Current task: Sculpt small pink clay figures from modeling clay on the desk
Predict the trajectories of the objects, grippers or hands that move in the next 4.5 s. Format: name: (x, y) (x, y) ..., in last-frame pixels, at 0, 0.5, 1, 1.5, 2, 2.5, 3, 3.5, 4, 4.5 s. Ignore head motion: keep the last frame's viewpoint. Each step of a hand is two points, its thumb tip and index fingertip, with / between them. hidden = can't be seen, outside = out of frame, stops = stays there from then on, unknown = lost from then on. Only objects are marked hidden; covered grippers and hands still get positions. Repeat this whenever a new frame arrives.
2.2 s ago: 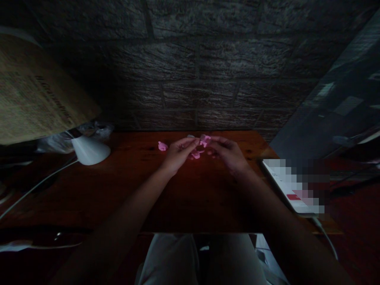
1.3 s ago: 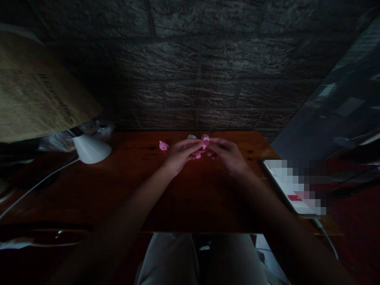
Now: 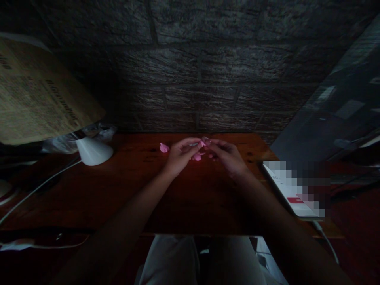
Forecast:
small pink clay figure: (204, 144) (203, 143) (206, 146) (209, 158) (210, 159) (208, 155) (208, 152) stops
left hand: (203, 144)/(202, 141) (202, 143)/(202, 142) (205, 148)/(204, 145) (203, 149)/(204, 149) (202, 150)/(204, 152) (206, 155)/(209, 156) (208, 153)/(209, 155) (205, 152)/(206, 152) stops
right hand: (205, 141)/(203, 143) (207, 140)/(204, 141) (208, 146)/(207, 142) (210, 158)/(204, 156) (209, 159)/(208, 162) (207, 153)/(205, 152) (207, 150)/(205, 149) stops

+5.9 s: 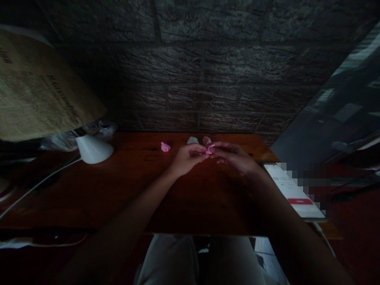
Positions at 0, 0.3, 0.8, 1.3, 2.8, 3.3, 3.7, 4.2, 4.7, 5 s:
left hand: (211, 156)/(209, 153) (209, 152)/(209, 151) (209, 153)/(209, 153) (210, 153)/(209, 152) (208, 150)/(208, 150) (207, 150)/(208, 151) (207, 149)/(208, 149) (208, 149)/(208, 150) (207, 150)/(207, 151) (208, 150)/(207, 144)

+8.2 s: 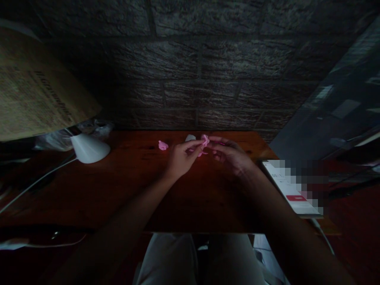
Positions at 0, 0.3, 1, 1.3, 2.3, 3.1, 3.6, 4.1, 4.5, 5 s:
small pink clay figure: (205, 141) (205, 140) (205, 141) (205, 142) (205, 139) (212, 146) (208, 154) stops
pink clay lump with thin strip: (199, 154) (199, 154) (199, 154) (199, 154) (199, 154) (200, 149) (199, 149) (197, 144) stops
left hand: (205, 146)/(206, 141) (205, 146)/(207, 142) (204, 146)/(207, 141) (204, 146)/(207, 140) (203, 146)/(206, 140) (202, 151)/(203, 145) (199, 153)/(202, 146) (198, 150)/(198, 138) stops
right hand: (206, 146)/(207, 139) (207, 146)/(208, 139) (206, 146)/(207, 139) (206, 145)/(207, 139) (208, 144)/(209, 139) (211, 146)/(211, 147) (213, 156)/(208, 157) (208, 154)/(206, 156) stops

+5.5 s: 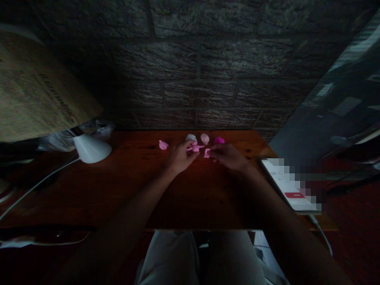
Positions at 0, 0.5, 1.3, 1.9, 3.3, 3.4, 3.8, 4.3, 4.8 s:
small pink clay figure: (207, 154) (205, 148) (204, 147) (205, 146) stops
left hand: (197, 152)/(197, 144) (198, 153)/(196, 148) (206, 151)/(208, 147) (206, 151)/(207, 147) (206, 150)/(206, 143) (206, 151)/(206, 143) (207, 151)/(206, 140) (201, 142)/(203, 142) (202, 142)/(202, 141)
right hand: (206, 152)/(206, 156) (204, 148)/(203, 149) (206, 146)/(204, 141) (205, 146)/(204, 144) (206, 143)/(205, 140) stops

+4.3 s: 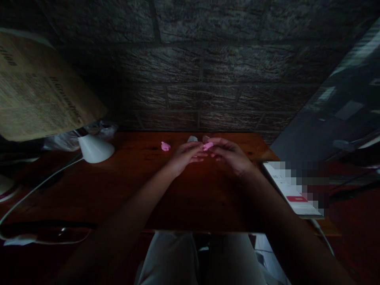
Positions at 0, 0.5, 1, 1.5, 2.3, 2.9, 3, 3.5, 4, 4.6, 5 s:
small pink clay figure: (208, 146) (207, 147) (209, 148) (205, 143) (202, 145) (199, 144) (199, 143) (201, 145) stops

